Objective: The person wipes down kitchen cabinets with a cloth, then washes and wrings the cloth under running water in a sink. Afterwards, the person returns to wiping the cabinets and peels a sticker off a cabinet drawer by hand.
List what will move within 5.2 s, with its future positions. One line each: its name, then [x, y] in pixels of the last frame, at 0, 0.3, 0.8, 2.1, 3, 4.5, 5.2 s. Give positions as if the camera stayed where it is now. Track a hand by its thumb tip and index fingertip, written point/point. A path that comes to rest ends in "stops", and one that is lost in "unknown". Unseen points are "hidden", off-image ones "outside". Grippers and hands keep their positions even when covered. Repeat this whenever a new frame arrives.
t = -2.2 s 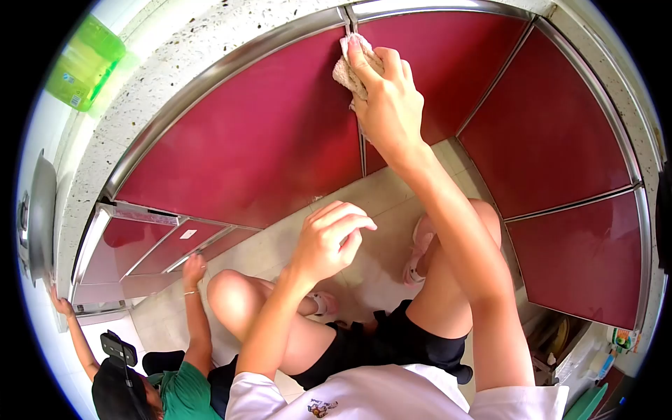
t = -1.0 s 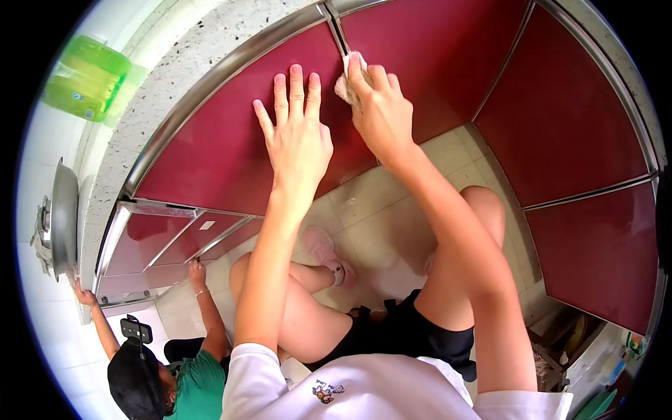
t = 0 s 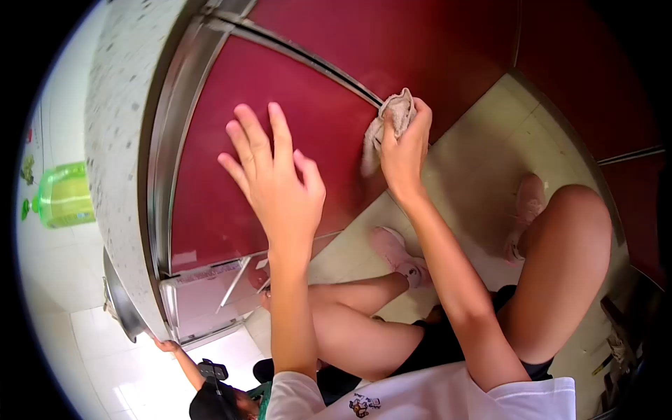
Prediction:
beige cleaning cloth: [390, 123] [306, 65] [310, 70] [415, 152] [419, 157] [396, 132] [314, 90]
left hand: [293, 154]/[277, 103] [296, 156]/[271, 108] [306, 151]/[272, 106] [307, 141]/[280, 104] [305, 140]/[288, 104] [293, 150]/[287, 104] [285, 158]/[290, 108]
right hand: [389, 121]/[409, 99] [306, 88]/[317, 55] [311, 88]/[320, 61] [412, 140]/[416, 137] [422, 139]/[420, 139] [396, 122]/[395, 110] [308, 90]/[314, 81]

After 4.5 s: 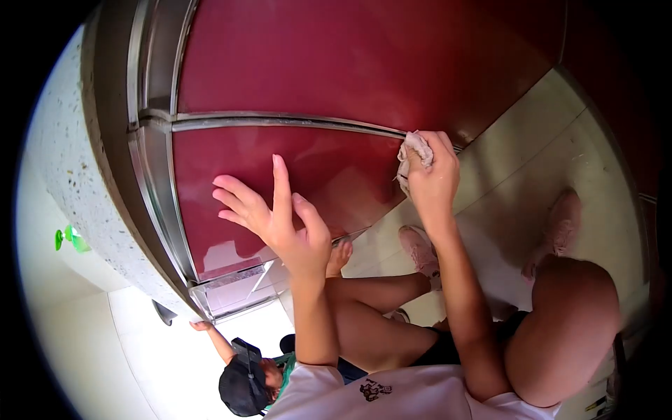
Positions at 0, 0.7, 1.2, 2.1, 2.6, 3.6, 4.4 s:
beige cleaning cloth: [413, 159] [296, 147] [332, 186] [294, 232] [267, 259] [317, 193] [342, 177]
left hand: [291, 197]/[277, 154] [282, 209]/[277, 163] [281, 219]/[275, 188] [261, 225]/[304, 187] [236, 236]/[249, 214] [314, 219]/[302, 175] [345, 202]/[314, 157]
right hand: [413, 146]/[412, 132] [289, 148]/[295, 135] [294, 142]/[308, 134] [300, 247]/[276, 222] [268, 279]/[238, 245] [282, 184]/[316, 165] [330, 206]/[360, 126]

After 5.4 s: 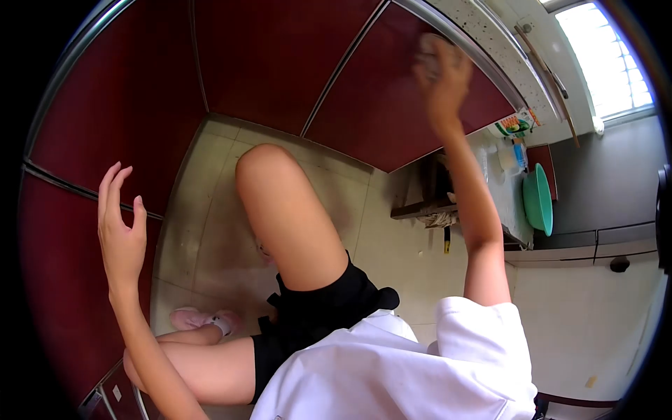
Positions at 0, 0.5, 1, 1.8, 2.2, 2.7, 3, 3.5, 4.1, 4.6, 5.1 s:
beige cleaning cloth: [428, 57] [379, 91] [377, 103] [360, 115] [365, 72] [332, 147] [164, 75] [113, 127] [193, 66] [111, 201] [102, 271]
left hand: [131, 195]/[127, 165] [145, 190]/[147, 168] [140, 196]/[139, 173] [127, 218]/[126, 199] [135, 210]/[135, 192] [149, 234]/[142, 219] [153, 226]/[146, 208] [120, 276]/[114, 266] [118, 282]/[115, 277] [149, 240]/[145, 230] [117, 299]/[120, 297]
right hand: [419, 66]/[432, 41] [385, 98]/[377, 93] [376, 111]/[368, 103] [360, 120]/[354, 115] [365, 79]/[357, 69] [337, 151]/[323, 148] [168, 82]/[151, 54] [107, 126]/[105, 99] [187, 57]/[184, 54] [103, 201]/[98, 178] [99, 274]/[84, 277]

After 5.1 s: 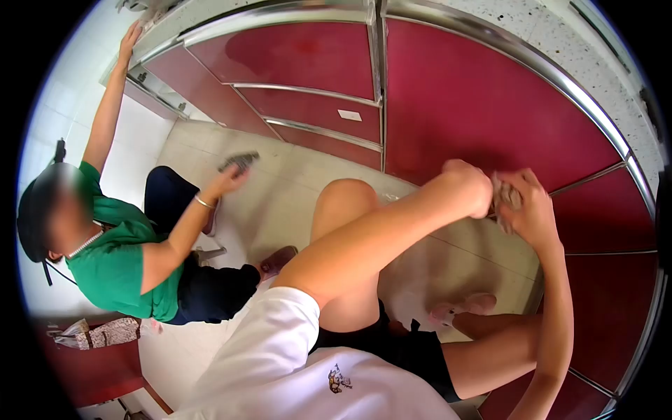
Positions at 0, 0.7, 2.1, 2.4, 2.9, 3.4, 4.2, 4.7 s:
beige cleaning cloth: [504, 199] [374, 31] [369, 18] [346, 3] outside [404, 32] [375, 27] [383, 102]
left hand: [471, 204]/[463, 199] [487, 285]/[493, 274] outside/[473, 403] outside/[459, 419] outside outside [558, 370]/[560, 374] [555, 334]/[568, 340]
right hand: [507, 201]/[504, 174] [377, 56]/[379, 8] [377, 30]/outside outside outside outside [357, 53]/[376, 6] [380, 100]/[390, 75]

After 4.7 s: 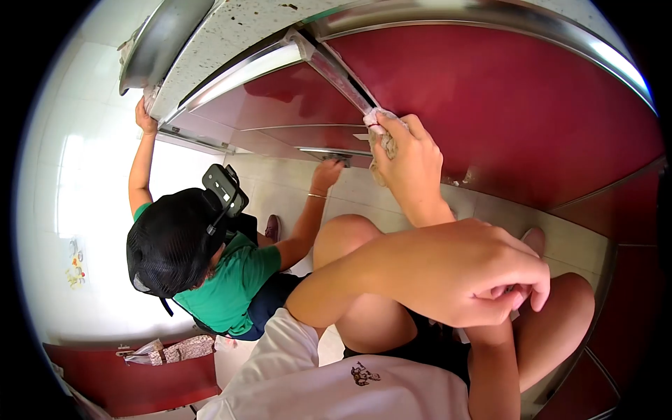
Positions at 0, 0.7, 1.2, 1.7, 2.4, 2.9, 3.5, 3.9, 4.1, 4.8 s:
beige cleaning cloth: [381, 139] [374, 132] [371, 131] [394, 175] [390, 190] [385, 194] [384, 192] [392, 202] [395, 202] [406, 204]
left hand: [508, 300]/[521, 306] [330, 72]/[327, 102] [326, 66]/[325, 86] [357, 104]/[344, 128] [331, 81]/[328, 109] [335, 78]/[327, 111] [344, 89]/[343, 114] [358, 103]/[348, 129] [370, 113]/[359, 140] [395, 128]/[385, 152]
right hand: [379, 138]/[381, 116] [374, 138]/[377, 116] [371, 133]/[374, 112] [395, 171]/[401, 157] [391, 184]/[397, 171] [385, 193]/[392, 179] [384, 188]/[390, 175] [391, 198]/[397, 184] [395, 202]/[400, 189] [406, 204]/[408, 193]

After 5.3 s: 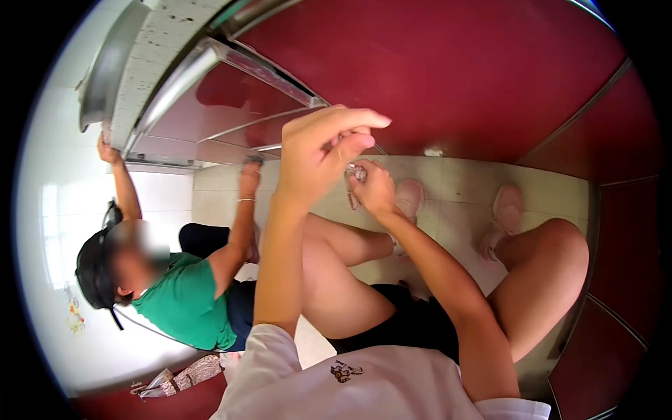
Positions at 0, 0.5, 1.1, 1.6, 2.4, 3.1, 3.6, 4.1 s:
beige cleaning cloth: [356, 177] [366, 157] hidden hidden hidden hidden hidden hidden
left hand: [366, 114]/[360, 133] [447, 201]/[441, 183] [577, 236]/[591, 232] [628, 211]/[626, 205] unknown
right hand: [352, 177]/[354, 166] [366, 172]/[370, 171] [524, 216]/[526, 213] [521, 234]/[520, 226] unknown

